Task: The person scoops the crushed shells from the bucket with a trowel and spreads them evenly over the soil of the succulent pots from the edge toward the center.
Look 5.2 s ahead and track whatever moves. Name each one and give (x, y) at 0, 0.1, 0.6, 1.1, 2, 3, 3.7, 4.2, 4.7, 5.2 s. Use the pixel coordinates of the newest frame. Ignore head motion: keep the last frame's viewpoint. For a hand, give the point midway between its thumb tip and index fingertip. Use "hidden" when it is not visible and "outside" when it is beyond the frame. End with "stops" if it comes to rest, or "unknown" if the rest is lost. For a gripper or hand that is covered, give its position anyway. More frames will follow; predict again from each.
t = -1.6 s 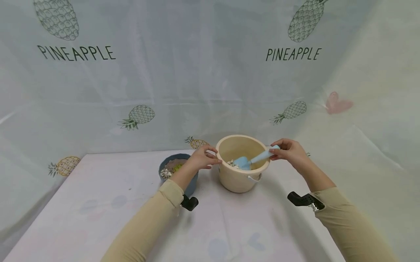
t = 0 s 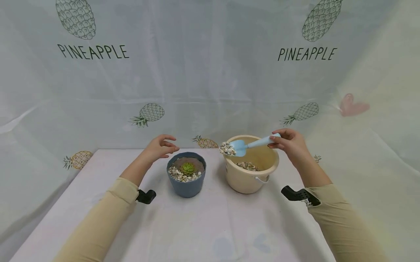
light blue plastic trowel: (249, 146) (245, 146) (221, 150) (206, 154) (199, 156) (195, 157) stops
left hand: (176, 144) (175, 145) (170, 159) (172, 166) (176, 165) stops
right hand: (273, 136) (269, 135) (243, 138) (226, 142) (215, 144) (208, 143) (205, 144) stops

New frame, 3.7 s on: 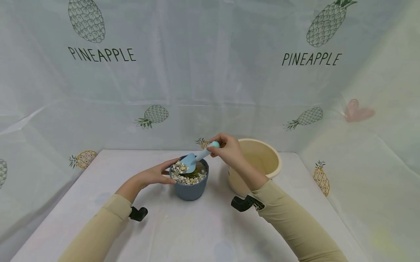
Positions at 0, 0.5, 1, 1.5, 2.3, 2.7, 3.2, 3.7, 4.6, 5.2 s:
light blue plastic trowel: (198, 158) (198, 158) (198, 156) (196, 157) (199, 159) (207, 157) (230, 154) (249, 155) (262, 160) (261, 163)
left hand: (177, 171) (179, 170) (180, 169) (179, 170) (179, 171) (179, 173) (173, 165) (192, 158) (234, 161) (234, 159)
right hand: (209, 146) (210, 146) (208, 145) (207, 146) (210, 149) (222, 147) (250, 144) (272, 145) (282, 150) (275, 157)

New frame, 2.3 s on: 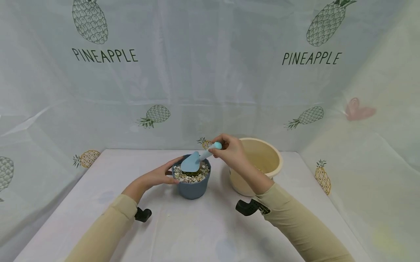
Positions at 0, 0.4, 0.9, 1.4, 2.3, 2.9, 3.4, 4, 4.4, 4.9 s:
light blue plastic trowel: (200, 158) (208, 156) (231, 153) (249, 154) (263, 158) (262, 162) (256, 162) (255, 166) stops
blue pot with succulent: (192, 177) (193, 177) (199, 170) stops
left hand: (181, 170) (180, 172) (174, 164) (193, 157) (235, 159) stops
right hand: (211, 148) (223, 146) (251, 143) (272, 144) (282, 149) (276, 156) (269, 163) (269, 166) (270, 165) (272, 159)

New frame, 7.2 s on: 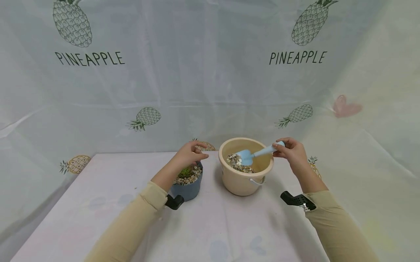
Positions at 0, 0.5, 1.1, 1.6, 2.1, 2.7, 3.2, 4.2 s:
light blue plastic trowel: (255, 154) (252, 149) (228, 148) (209, 152) (200, 157) (192, 157) (188, 157) (186, 162)
blue pot with succulent: (185, 180) (185, 180) (185, 180) (185, 180) (177, 175) (177, 173) (176, 173) (174, 187)
left hand: (208, 152) (182, 153) (164, 159) (167, 170) (168, 168) (171, 167) (169, 169) (169, 175)
right hand: (277, 144) (276, 138) (250, 136) (229, 140) (218, 145) (207, 146) (199, 146) (193, 150)

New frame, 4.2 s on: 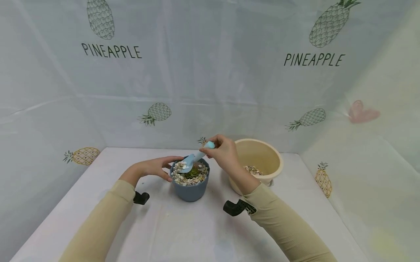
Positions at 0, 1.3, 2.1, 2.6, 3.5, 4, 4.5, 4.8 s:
light blue plastic trowel: (196, 158) (195, 155) (196, 157) (196, 156) (196, 154) (201, 155) (218, 153) (234, 148)
left hand: (178, 170) (180, 168) (182, 167) (184, 165) (183, 165) (182, 167) (179, 158) (191, 153)
right hand: (204, 146) (204, 145) (204, 148) (203, 147) (204, 147) (211, 149) (235, 146) (256, 141)

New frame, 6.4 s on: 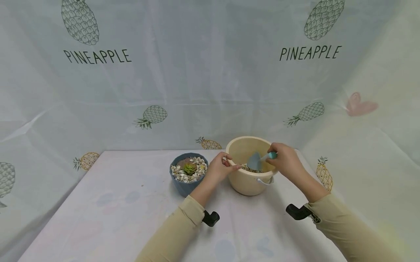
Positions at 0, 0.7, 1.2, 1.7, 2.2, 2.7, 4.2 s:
right hand: (270, 159) (271, 163) (270, 162) (261, 153) (266, 147) (272, 143) (288, 139)

